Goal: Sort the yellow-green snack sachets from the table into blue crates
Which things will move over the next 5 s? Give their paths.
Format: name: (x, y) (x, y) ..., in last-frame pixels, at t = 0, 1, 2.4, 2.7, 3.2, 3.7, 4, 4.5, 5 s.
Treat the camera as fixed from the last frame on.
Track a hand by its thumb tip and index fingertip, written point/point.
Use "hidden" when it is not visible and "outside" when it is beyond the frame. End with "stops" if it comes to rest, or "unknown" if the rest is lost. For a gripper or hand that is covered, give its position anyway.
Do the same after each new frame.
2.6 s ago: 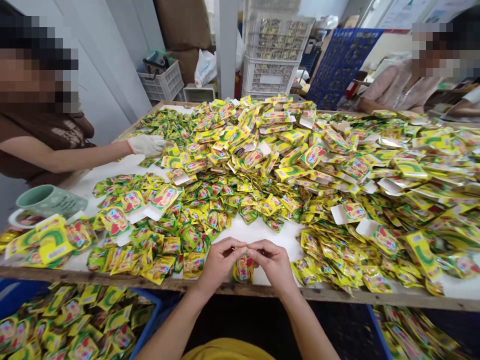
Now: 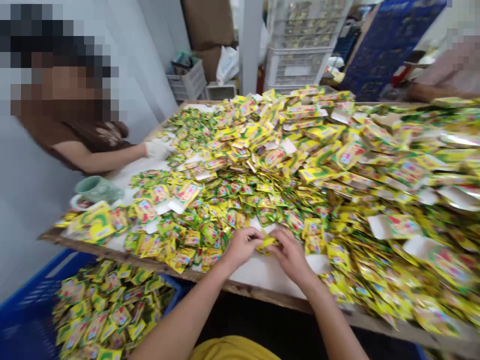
yellow watermelon snack box: (187, 193) (270, 271) (272, 279) (273, 278) (276, 274) (283, 288) (272, 283) hidden hidden
small bunch of yellow-green sachets: (267, 242) (296, 242) hidden hidden hidden hidden hidden hidden hidden
small bunch of yellow-green sachets: hidden hidden hidden hidden hidden hidden (241, 219) (234, 216) (251, 235)
left hand: (262, 241)/(267, 242) (274, 267)/(274, 242) (274, 271)/(280, 264) (281, 275)/(282, 270) (277, 262)/(280, 255) (280, 295)/(300, 288) (270, 289)/(292, 281) (111, 299)/(116, 280) (145, 213)/(162, 201)
right hand: (268, 245)/(268, 241) (296, 245)/(297, 237) (281, 266)/(274, 270) (280, 274)/(279, 262) (283, 262)/(281, 260) (273, 239)/(268, 235) (243, 226)/(238, 215) (230, 215)/(236, 213) (244, 229)/(249, 227)

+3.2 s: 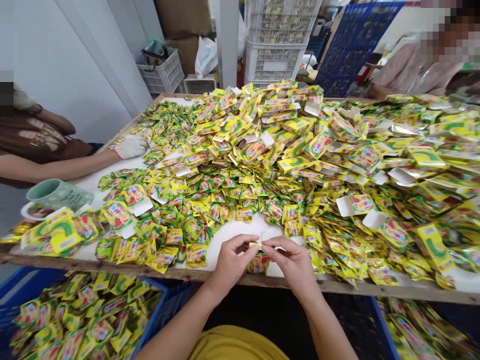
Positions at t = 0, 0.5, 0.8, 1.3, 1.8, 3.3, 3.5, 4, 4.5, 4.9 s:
yellow watermelon snack box: (258, 259) (265, 270) (255, 268) hidden hidden hidden hidden hidden hidden hidden
yellow watermelon snack box: (118, 215) (118, 215) (118, 215) (118, 215) (112, 204) (245, 247) (245, 247) (246, 249) (246, 252) (238, 259)
small bunch of yellow-green sachets: hidden hidden (225, 212) (218, 209) (235, 226) (251, 235) (255, 235) (249, 239) (247, 238) (242, 244)
left hand: (259, 247)/(261, 242) (263, 277)/(280, 269) (253, 274)/(273, 262) (85, 312)/(89, 291) (119, 215)/(138, 201) (248, 236)/(242, 236) (253, 242)/(241, 235) (251, 247)/(244, 243) (254, 251)/(244, 245) (245, 254)/(242, 249)
right hand: (264, 247)/(262, 245) (255, 228)/(250, 224) (227, 218)/(222, 208) (214, 210)/(219, 207) (227, 221)/(233, 219) (249, 232)/(249, 231) (256, 230)/(255, 232) (249, 234)/(246, 234) (247, 236)/(244, 235) (246, 240)/(242, 239)

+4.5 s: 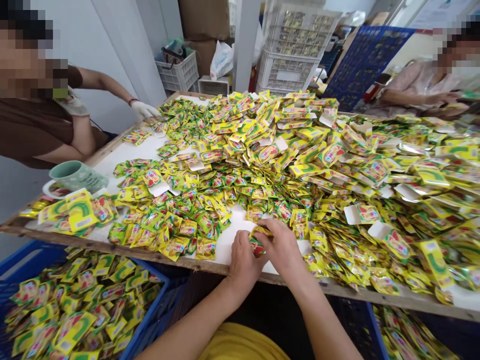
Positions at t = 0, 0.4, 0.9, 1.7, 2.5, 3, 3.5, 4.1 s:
yellow watermelon snack box: (257, 248) (251, 253) (248, 258) (252, 254) (254, 260) (254, 259) (254, 252) (254, 253)
small bunch of yellow-green sachets: (260, 234) (256, 239) (248, 251) hidden hidden hidden hidden hidden
left hand: (264, 248)/(255, 242) (258, 249)/(254, 244) (255, 258)/(254, 249) (255, 260)/(256, 249) (250, 264)/(258, 255) (254, 262)/(262, 252) (251, 246)/(254, 238) (255, 240)/(257, 239)
right hand: (260, 232)/(257, 231) (260, 236)/(256, 234) (255, 244)/(256, 240) (258, 246)/(253, 241) (247, 264)/(247, 257) (258, 262)/(254, 255) (259, 245)/(255, 238) (258, 241)/(256, 239)

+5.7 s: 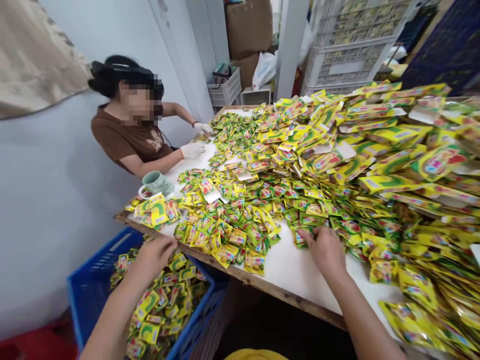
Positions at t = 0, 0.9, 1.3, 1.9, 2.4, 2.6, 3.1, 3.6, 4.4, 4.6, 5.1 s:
yellow watermelon snack box: (207, 187) (314, 266) (327, 279) (316, 285) (319, 286) (320, 286) (320, 287) (319, 287) hidden hidden hidden
small bunch of yellow-green sachets: (303, 237) (370, 260) (331, 268) hidden hidden hidden hidden hidden hidden hidden hidden
small bunch of yellow-green sachets: hidden hidden hidden hidden hidden hidden hidden (388, 275) (308, 241) (321, 263) (338, 294)
left hand: (179, 245)/(181, 247) (323, 276)/(316, 259) (328, 277)/(326, 270) (314, 267)/(324, 266) (320, 272)/(317, 263) (319, 268)/(320, 261) (320, 283)/(329, 278) (323, 288)/(341, 281) unknown
right hand: (305, 229)/(314, 235) (367, 261)/(370, 258) (338, 271)/(336, 281) (340, 278)/(336, 271) (333, 276)/(323, 268) (329, 270)/(324, 266) (336, 283)/(327, 275) (391, 280)/(385, 271) (311, 242)/(305, 232) (321, 262)/(317, 258) (336, 297)/(336, 285)

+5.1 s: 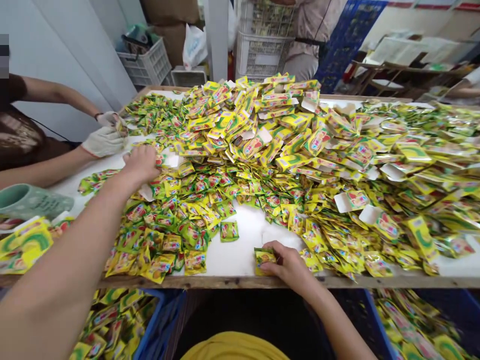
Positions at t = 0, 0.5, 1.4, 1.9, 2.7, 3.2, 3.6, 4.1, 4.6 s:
yellow watermelon snack box: (156, 158) (247, 241) (255, 249) (252, 254) (238, 265) (238, 269) (239, 265) stops
small bunch of yellow-green sachets: (265, 260) (267, 238) (261, 238) (256, 243) hidden hidden hidden hidden hidden
left hand: (166, 165)/(155, 159) (251, 244)/(243, 237) (254, 244)/(249, 241) (260, 254)/(247, 243) (246, 261)/(247, 248) (239, 264)/(243, 250) (236, 248)/(238, 243) (242, 261)/(247, 253) (239, 263)/(248, 250)
right hand: (263, 264)/(263, 253) (264, 234)/(263, 227) (264, 240)/(257, 239) (257, 238)/(252, 241) (239, 266)/(241, 265) (243, 261)/(244, 259) (244, 251)/(244, 247) (249, 257)/(243, 253) (295, 226)/(294, 220)

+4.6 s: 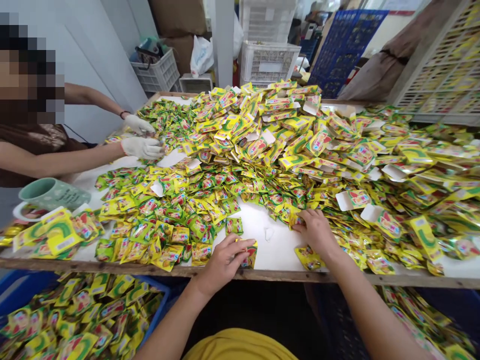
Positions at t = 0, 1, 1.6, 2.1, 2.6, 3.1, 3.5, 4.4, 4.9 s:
yellow watermelon snack box: (61, 233) (47, 220) (264, 247) (259, 252) (252, 255) (253, 257) (252, 255) (251, 253) (137, 320)
small bunch of yellow-green sachets: (296, 217) (249, 236) (282, 222) (265, 240) (251, 240) hidden hidden hidden hidden
left hand: (245, 253)/(253, 241) (82, 211)/(59, 211) (272, 242)/(270, 234) (271, 252)/(261, 253) (258, 249)/(257, 246) (249, 241)/(257, 241) (247, 240)/(248, 236) (246, 249)/(250, 242) (149, 315)/(155, 305)
right hand: (299, 223)/(299, 218) (243, 234)/(249, 228) (280, 222)/(281, 216) (272, 244)/(263, 244) (259, 239)/(247, 230) (266, 241)/(260, 239) (258, 241)/(252, 236) (259, 233)/(255, 236) (229, 215)/(227, 213)

